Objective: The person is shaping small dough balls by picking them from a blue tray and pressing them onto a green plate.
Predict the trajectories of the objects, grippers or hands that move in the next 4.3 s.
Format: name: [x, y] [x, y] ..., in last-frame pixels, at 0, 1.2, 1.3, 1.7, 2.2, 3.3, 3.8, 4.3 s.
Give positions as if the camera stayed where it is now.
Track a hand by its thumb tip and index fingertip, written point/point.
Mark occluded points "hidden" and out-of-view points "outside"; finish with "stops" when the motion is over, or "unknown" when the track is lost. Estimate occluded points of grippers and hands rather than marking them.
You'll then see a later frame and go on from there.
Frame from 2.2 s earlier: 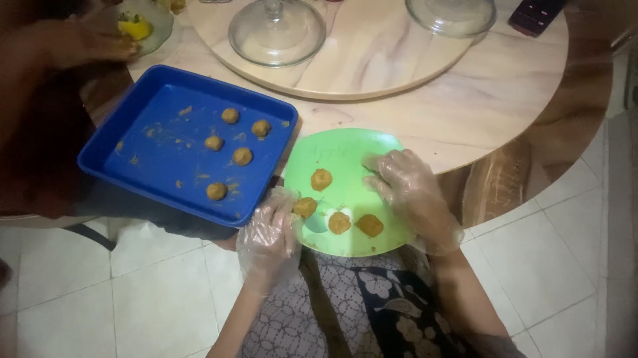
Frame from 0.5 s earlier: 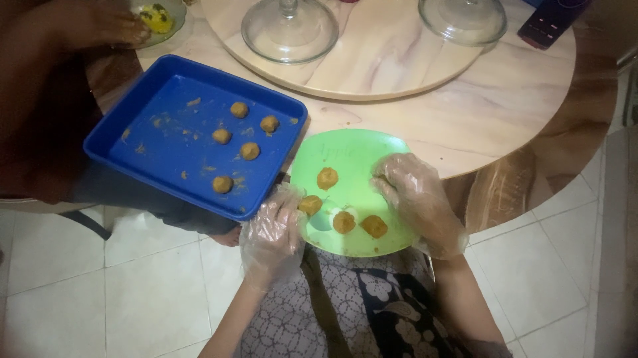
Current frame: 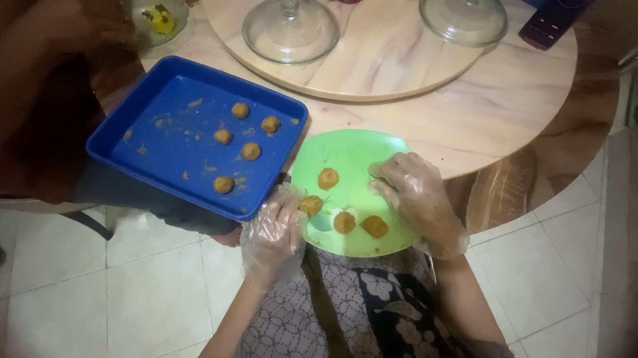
right hand: [372, 184]/[376, 177] [371, 185]/[372, 181] [370, 188]/[372, 180] [370, 187]/[368, 170] [368, 190]/[367, 168] [374, 190]/[375, 184] [371, 196]/[363, 188] [378, 191]/[367, 170]

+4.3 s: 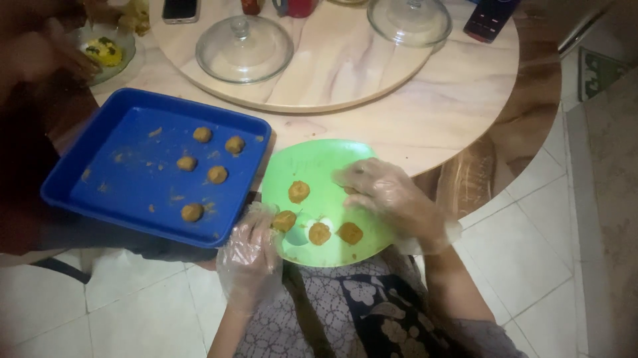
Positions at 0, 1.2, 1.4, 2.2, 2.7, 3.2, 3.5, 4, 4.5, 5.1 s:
small brown dough ball: [351, 188] [345, 182] [345, 182] [342, 180] [341, 179] hidden hidden hidden hidden hidden
right hand: [342, 198]/[331, 177] [342, 189]/[333, 179] [342, 196]/[322, 185] [343, 189]/[334, 181] [346, 181]/[323, 166] [328, 194]/[320, 182] [335, 186]/[336, 181] [335, 187]/[324, 181] [334, 196]/[322, 184] [337, 196]/[326, 190]

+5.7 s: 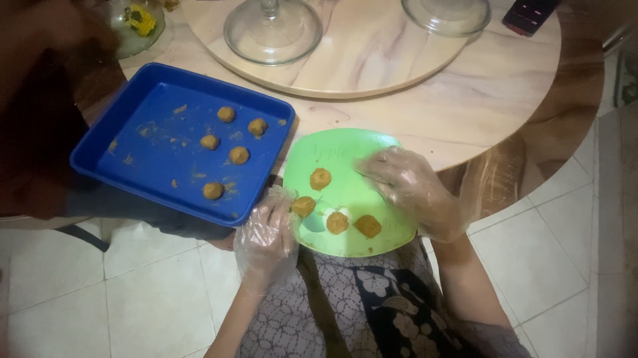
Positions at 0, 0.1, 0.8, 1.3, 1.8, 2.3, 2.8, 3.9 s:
left hand: [292, 212]/[289, 201] [291, 214]/[290, 198] [285, 218]/[281, 203] [284, 220]/[282, 202] [282, 227]/[282, 213] [286, 226]/[282, 221] [284, 225]/[278, 229] [282, 226]/[276, 225]
right hand: [365, 179]/[358, 176] [368, 178]/[357, 175] [370, 180]/[363, 166] [363, 189]/[348, 171] [367, 187]/[351, 178] [362, 188]/[356, 184] [362, 182]/[351, 185] [352, 189]/[347, 185]

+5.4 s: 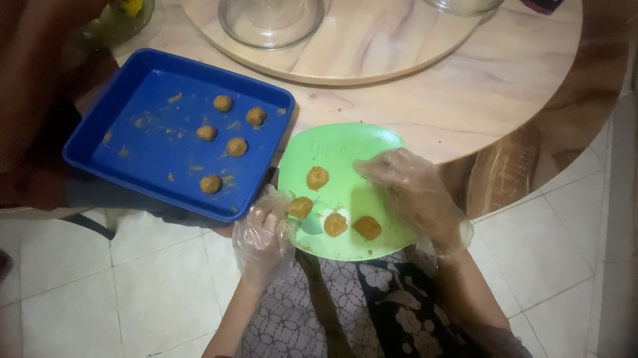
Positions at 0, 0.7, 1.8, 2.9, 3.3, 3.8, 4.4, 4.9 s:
right hand: [368, 181]/[358, 173] [361, 185]/[343, 173] [360, 189]/[361, 179] [369, 193]/[356, 177] [360, 198]/[359, 181] [364, 186]/[358, 180] stops

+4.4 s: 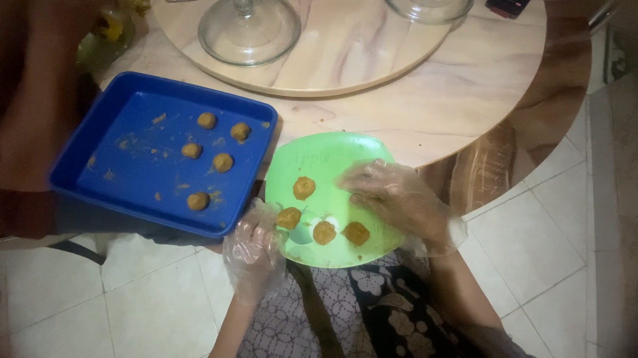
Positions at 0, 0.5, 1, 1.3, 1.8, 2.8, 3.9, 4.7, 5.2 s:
right hand: [347, 193]/[342, 191] [347, 195]/[341, 190] [348, 195]/[343, 192] [349, 196]/[346, 194] [347, 195]/[346, 194] [353, 198]/[354, 197] [356, 192]/[352, 188] [360, 207]/[347, 197] [349, 201]/[343, 194]

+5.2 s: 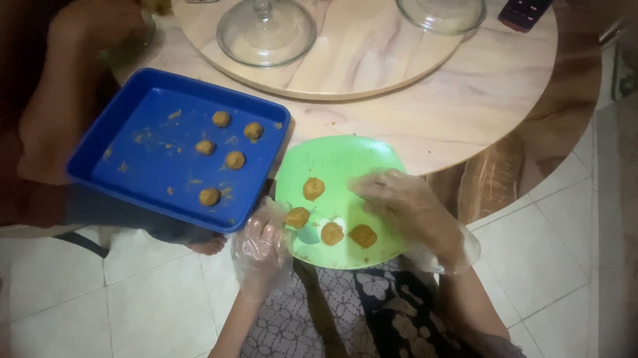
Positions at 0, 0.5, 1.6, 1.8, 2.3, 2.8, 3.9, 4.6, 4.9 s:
small brown dough ball: hidden hidden hidden [368, 194] [369, 167] [183, 172] [181, 180] stops
left hand: [289, 230]/[281, 230] [293, 227]/[282, 231] [294, 223]/[281, 217] [289, 230]/[280, 224] [285, 239]/[276, 226] [279, 233]/[271, 211] [263, 243]/[267, 233] [293, 220]/[288, 226] [289, 226]/[283, 234]
right hand: [359, 204]/[353, 196] [356, 203]/[352, 197] [363, 205]/[348, 196] [367, 197]/[353, 191] [342, 179]/[340, 160] [158, 195]/[135, 193] [308, 215]/[248, 196] [323, 186]/[301, 184] [332, 184]/[307, 179]

